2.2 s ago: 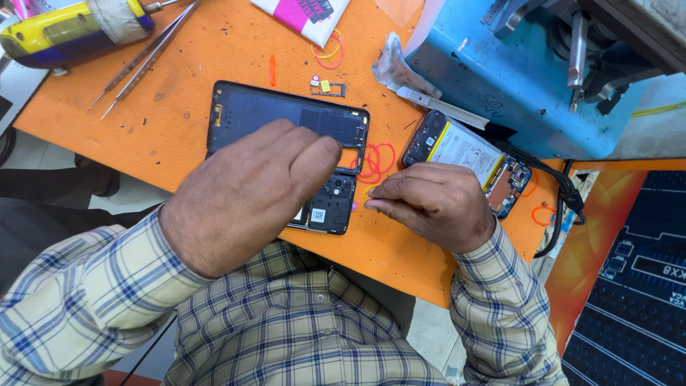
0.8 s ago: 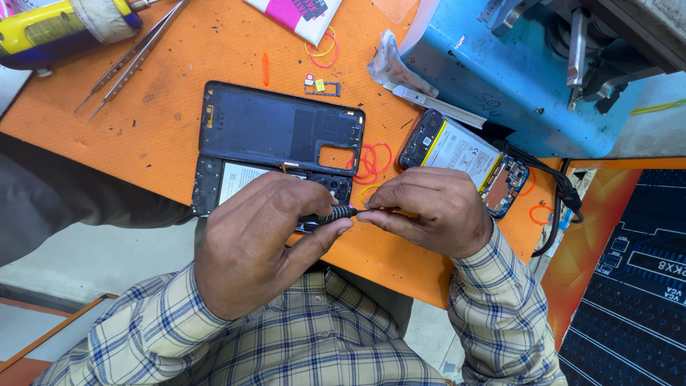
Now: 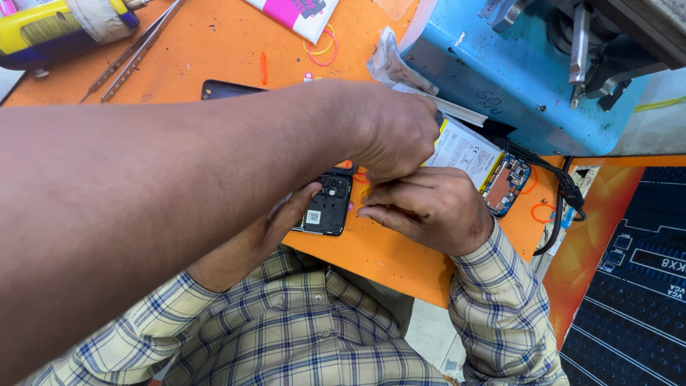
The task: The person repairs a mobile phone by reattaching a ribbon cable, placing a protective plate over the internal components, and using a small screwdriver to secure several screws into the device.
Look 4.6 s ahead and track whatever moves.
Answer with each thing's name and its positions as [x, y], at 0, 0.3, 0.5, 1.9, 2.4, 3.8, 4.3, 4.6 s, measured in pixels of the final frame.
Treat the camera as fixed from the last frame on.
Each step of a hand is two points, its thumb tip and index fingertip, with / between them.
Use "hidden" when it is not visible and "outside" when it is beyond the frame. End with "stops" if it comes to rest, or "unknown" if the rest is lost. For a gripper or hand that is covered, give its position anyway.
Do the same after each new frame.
small black screwdriver: [306, 188] [300, 181] hidden hidden hidden hidden [311, 213] [311, 216]
left hand: [315, 192]/[300, 168] [310, 195]/[295, 170] [321, 193]/[306, 170] [337, 180]/[343, 153] [345, 189]/[343, 164] [339, 187]/[353, 154] [329, 220]/[302, 194] [329, 227]/[302, 202]
right hand: [365, 214]/[375, 198] [368, 212]/[378, 198] [368, 211]/[378, 198] [363, 227]/[372, 215] [362, 226]/[370, 215] [362, 218]/[365, 208] [366, 210]/[366, 196] [368, 212]/[369, 198]

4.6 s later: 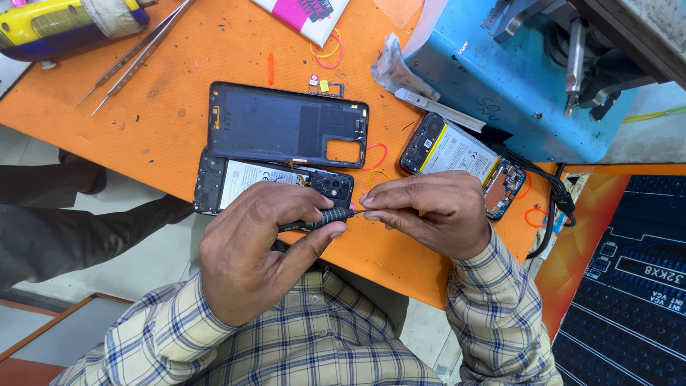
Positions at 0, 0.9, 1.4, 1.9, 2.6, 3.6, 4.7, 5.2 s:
small black screwdriver: [319, 219] [333, 228] hidden hidden hidden [275, 100] [363, 83] [360, 83]
dark phone back cover: [288, 124] [288, 124] [288, 124] [288, 124] [288, 124] [302, 132] [308, 185] [310, 183]
left hand: [336, 229]/[311, 205] [338, 246]/[316, 219] [324, 250]/[329, 222] [325, 265]/[347, 231] [319, 255]/[330, 230] [306, 106]/[271, 58] [372, 97]/[370, 62] [373, 99]/[369, 64]
right hand: [372, 216]/[374, 202] [366, 222]/[365, 190] [362, 223]/[355, 203] [361, 223]/[355, 202] [362, 221]/[357, 204] [354, 167]/[382, 89] [374, 196]/[376, 184] [375, 194]/[377, 181]

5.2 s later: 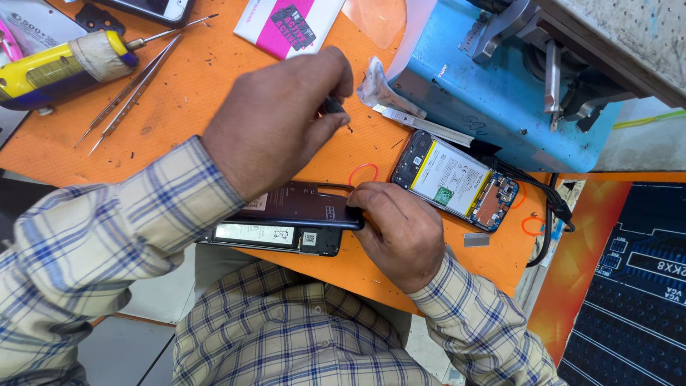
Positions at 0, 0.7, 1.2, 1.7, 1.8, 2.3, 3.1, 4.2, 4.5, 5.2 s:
small black screwdriver: [330, 106] [247, 110] [274, 168] [282, 180] [283, 182] [267, 204] [268, 232] [267, 233] [272, 237] hidden
dark phone back cover: [289, 204] [288, 148] [283, 142] [278, 139] stops
left hand: [345, 120]/[337, 88] [280, 116]/[244, 79] [294, 174]/[268, 148] [303, 190]/[280, 160] [304, 192]/[281, 162] [289, 212]/[266, 185] [285, 236]/[267, 216] [283, 237]/[264, 218] [290, 240]/[267, 221] [321, 267]/[327, 239]
right hand: [358, 209]/[358, 198] [346, 156]/[351, 115] [338, 194]/[347, 165] [341, 193]/[346, 181] [341, 194]/[345, 182] [351, 192]/[355, 180] [352, 205]/[353, 192] [356, 238]/[350, 230] [354, 248]/[349, 238] [356, 249]/[355, 233]

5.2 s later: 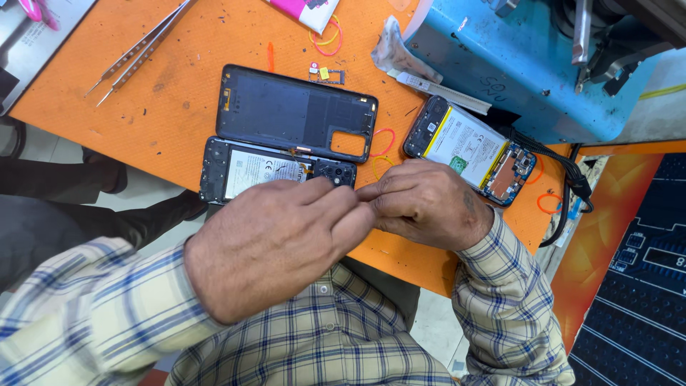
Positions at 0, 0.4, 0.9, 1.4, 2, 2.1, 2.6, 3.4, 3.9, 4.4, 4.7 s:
small black screwdriver: hidden hidden hidden hidden [305, 214] [305, 214] [290, 214] [284, 209] [280, 200] stops
left hand: [338, 241]/[345, 213] [338, 244]/[354, 213] [340, 239]/[351, 210] [330, 237]/[334, 213] [326, 223]/[297, 196] [327, 223]/[299, 195] [318, 217]/[284, 198] [313, 205]/[285, 201] [305, 192]/[280, 192] [303, 195]/[278, 191] [305, 203]/[276, 192]
right hand: [372, 228]/[371, 212] [371, 227]/[373, 211] [373, 225]/[372, 209] [361, 212]/[360, 201] [362, 211]/[361, 197] [361, 213]/[360, 198] [362, 208]/[365, 194] [362, 209]/[364, 196] [361, 218]/[349, 204] stops

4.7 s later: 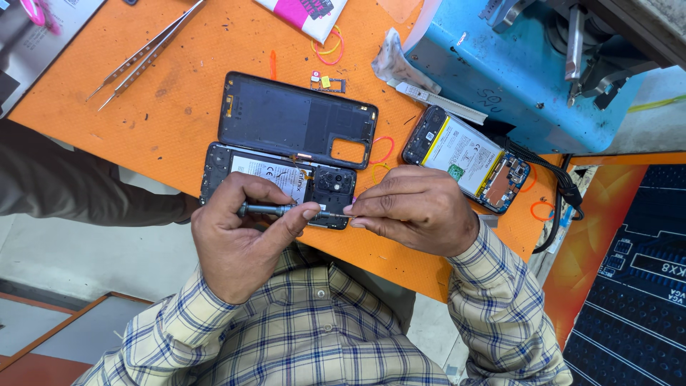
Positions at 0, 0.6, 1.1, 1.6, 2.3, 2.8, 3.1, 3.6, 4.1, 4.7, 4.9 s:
small black screwdriver: [283, 210] [283, 215] [307, 225] [303, 228] [328, 224] hidden hidden hidden hidden [306, 216] [308, 217]
left hand: [308, 209]/[279, 198] [310, 215]/[281, 202] [324, 226]/[290, 212] [322, 231]/[290, 219] [334, 240]/[312, 222] [326, 250]/[342, 215] [330, 245]/[351, 211] [345, 253]/[364, 222] [343, 250]/[352, 226] [322, 223]/[300, 200] [326, 226]/[303, 200]
right hand: [358, 224]/[351, 207] [361, 219]/[355, 206] [359, 221]/[355, 212] [361, 220]/[357, 207] [360, 218]/[357, 207] [360, 209]/[361, 194] [363, 212]/[360, 197] [370, 215]/[362, 198] [368, 219]/[362, 200] [357, 217]/[358, 203] [355, 219]/[358, 203]

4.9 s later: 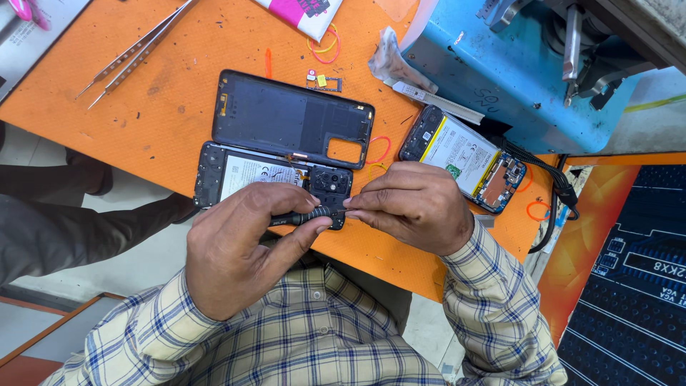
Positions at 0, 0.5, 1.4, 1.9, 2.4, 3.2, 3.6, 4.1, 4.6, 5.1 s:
small black screwdriver: [303, 217] [324, 218] hidden hidden hidden hidden [208, 142] hidden hidden hidden
bunch of black cables: [563, 184] [563, 184] [563, 184] [563, 184] [563, 184] [583, 201] [585, 194] [618, 176] [646, 149] [658, 215]
left hand: [321, 226]/[298, 199] [329, 231]/[311, 208] [334, 211]/[339, 173] [338, 214]/[350, 181] [341, 224]/[356, 195] [315, 224]/[347, 203] [310, 46]/[308, 50] [282, 56]/[274, 63] [315, 73]/[307, 75] [318, 76]/[313, 80]
right hand: [351, 218]/[354, 201] [350, 218]/[353, 203] [363, 197]/[368, 179] [374, 186]/[376, 173] [375, 185]/[376, 171] [563, 176]/[580, 167] [572, 179]/[584, 165] [621, 183]/[649, 161] [652, 149]/[685, 130] outside

